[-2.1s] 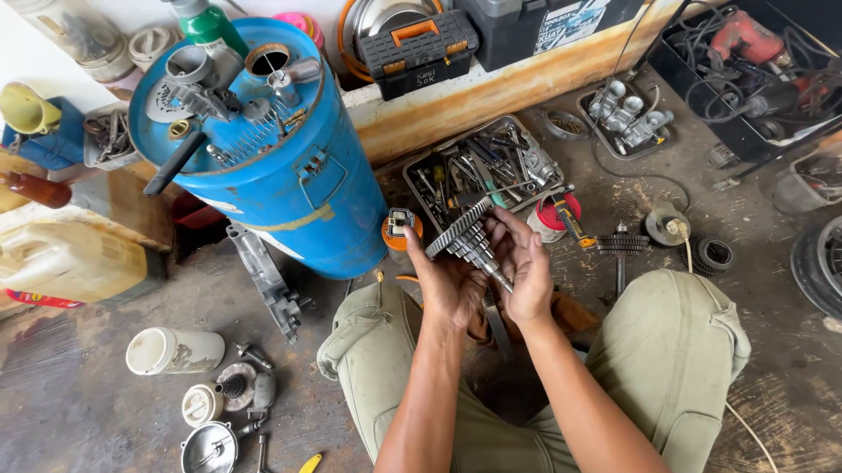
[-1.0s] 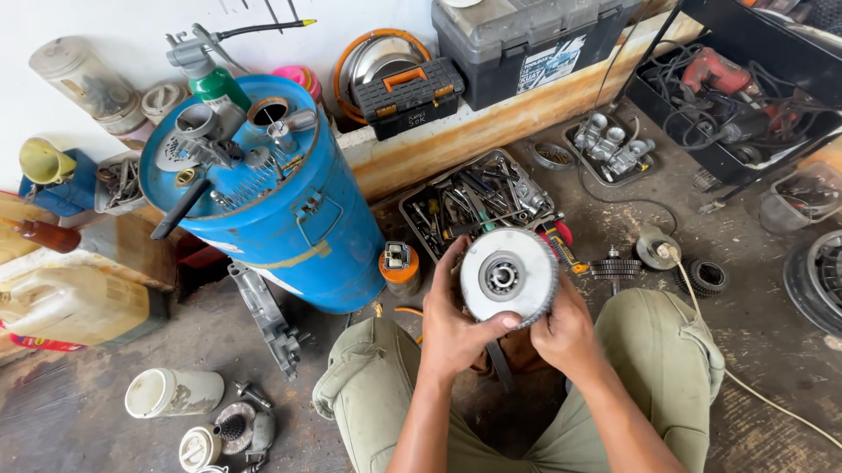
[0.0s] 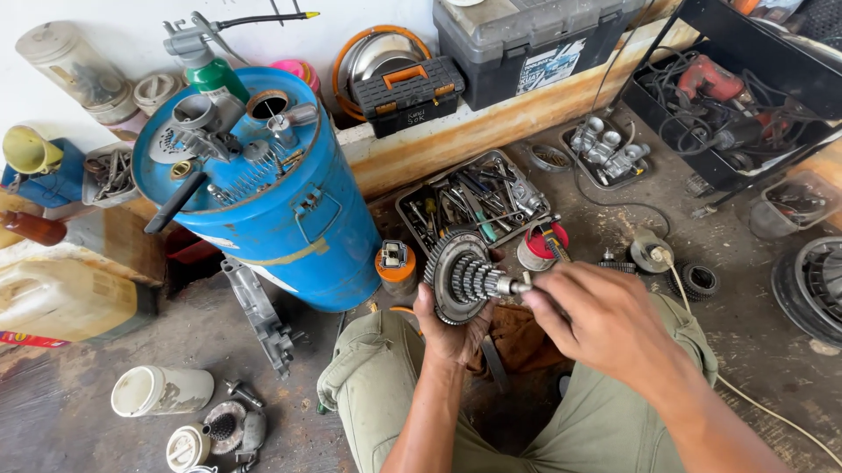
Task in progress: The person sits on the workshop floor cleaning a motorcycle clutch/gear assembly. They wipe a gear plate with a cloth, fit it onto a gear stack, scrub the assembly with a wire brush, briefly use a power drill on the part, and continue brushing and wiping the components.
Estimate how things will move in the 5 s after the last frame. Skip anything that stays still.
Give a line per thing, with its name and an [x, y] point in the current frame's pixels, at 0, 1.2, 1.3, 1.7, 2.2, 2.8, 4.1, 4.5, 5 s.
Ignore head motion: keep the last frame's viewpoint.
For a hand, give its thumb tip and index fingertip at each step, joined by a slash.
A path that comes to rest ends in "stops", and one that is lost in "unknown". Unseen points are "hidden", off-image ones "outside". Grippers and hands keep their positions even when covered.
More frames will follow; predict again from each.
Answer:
metal gear stack on shaft: [471, 279] [474, 282] [471, 283] [473, 281] [482, 286] [485, 286] [451, 284] stops
wooden wire brush: [495, 363] [495, 363] [495, 363] [495, 363] [495, 363] [495, 363] hidden [499, 374] [511, 319]
left hand: [412, 281]/[461, 253] [415, 282]/[464, 259] [412, 281]/[464, 258] [407, 278]/[479, 252] [408, 271]/[491, 256] [420, 268]/[494, 261] [392, 275]/[450, 251] [392, 279]/[471, 249] [395, 275]/[473, 250]
right hand: [533, 293]/[538, 290] [526, 307]/[532, 284] [523, 299]/[519, 290] [528, 303]/[518, 289] [512, 309]/[505, 293] [505, 301]/[498, 282] [487, 334]/[505, 333] [500, 334]/[525, 331] [515, 299]/[519, 271]

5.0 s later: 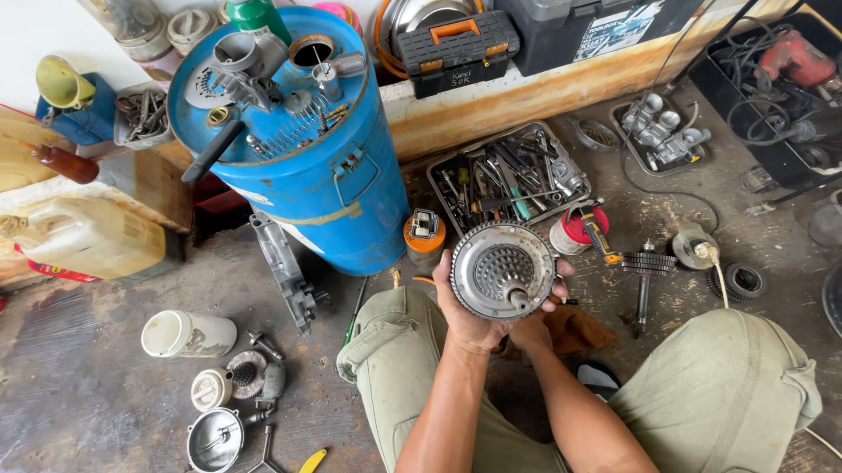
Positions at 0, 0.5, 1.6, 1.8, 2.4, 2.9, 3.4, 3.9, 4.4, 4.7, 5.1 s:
metal gear stack on shaft: [501, 272] [502, 267] [525, 179] [522, 181] [511, 191] [507, 194] [509, 193] [510, 201] [510, 203] [512, 201] [519, 210]
wooden wire brush: [547, 304] [590, 218] [644, 137] [635, 141] [625, 214] [606, 230] [617, 221] [607, 240] [615, 229] [640, 218] [657, 173]
left hand: [440, 252]/[526, 233] [437, 251]/[500, 229] [472, 164]/[538, 142] [471, 166]/[538, 146] [456, 173]/[510, 145] [453, 176]/[506, 148] [452, 178]/[506, 152] [456, 180]/[507, 159] [457, 183]/[505, 163] [459, 182]/[511, 164] [471, 183]/[534, 157]
right hand: [552, 284]/[561, 256] [590, 228]/[581, 236] [654, 187]/[661, 161] [646, 189]/[655, 164] [647, 249]/[645, 197] [633, 253]/[623, 213] [635, 257]/[627, 228] [636, 260]/[624, 227] [645, 256]/[635, 225] [651, 256]/[654, 224] [663, 221]/[690, 168]

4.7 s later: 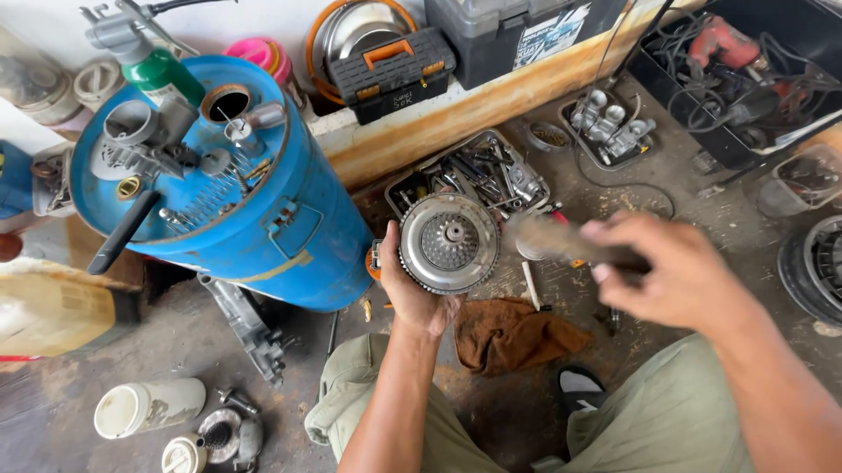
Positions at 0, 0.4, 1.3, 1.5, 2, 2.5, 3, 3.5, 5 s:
metal gear stack on shaft: [449, 242] [454, 253] [479, 262] [480, 265] [492, 262] [494, 264] [462, 244] [419, 233] [477, 219]
wooden wire brush: [576, 246] [586, 201] [529, 224] [534, 237] [577, 158] [563, 176] [569, 173] [468, 295] [509, 385]
brown cloth rag: [516, 336] [516, 336] [516, 336] [516, 336] [516, 336] [516, 336] [516, 336] [516, 336] [542, 253]
left hand: [390, 228]/[442, 203] [399, 232]/[462, 196] [415, 232]/[473, 219] [418, 234]/[474, 222] [436, 238]/[491, 223] [434, 236]/[492, 222] [400, 227]/[452, 199] [353, 221]/[403, 199] [412, 214]/[438, 184]
right hand: [594, 281]/[591, 250] [599, 246]/[617, 191] [537, 268]/[542, 253] [545, 275]/[548, 259] [587, 213]/[614, 153] [581, 228]/[596, 174] [578, 224]/[593, 186] [487, 313]/[489, 296] [542, 256]/[529, 213]

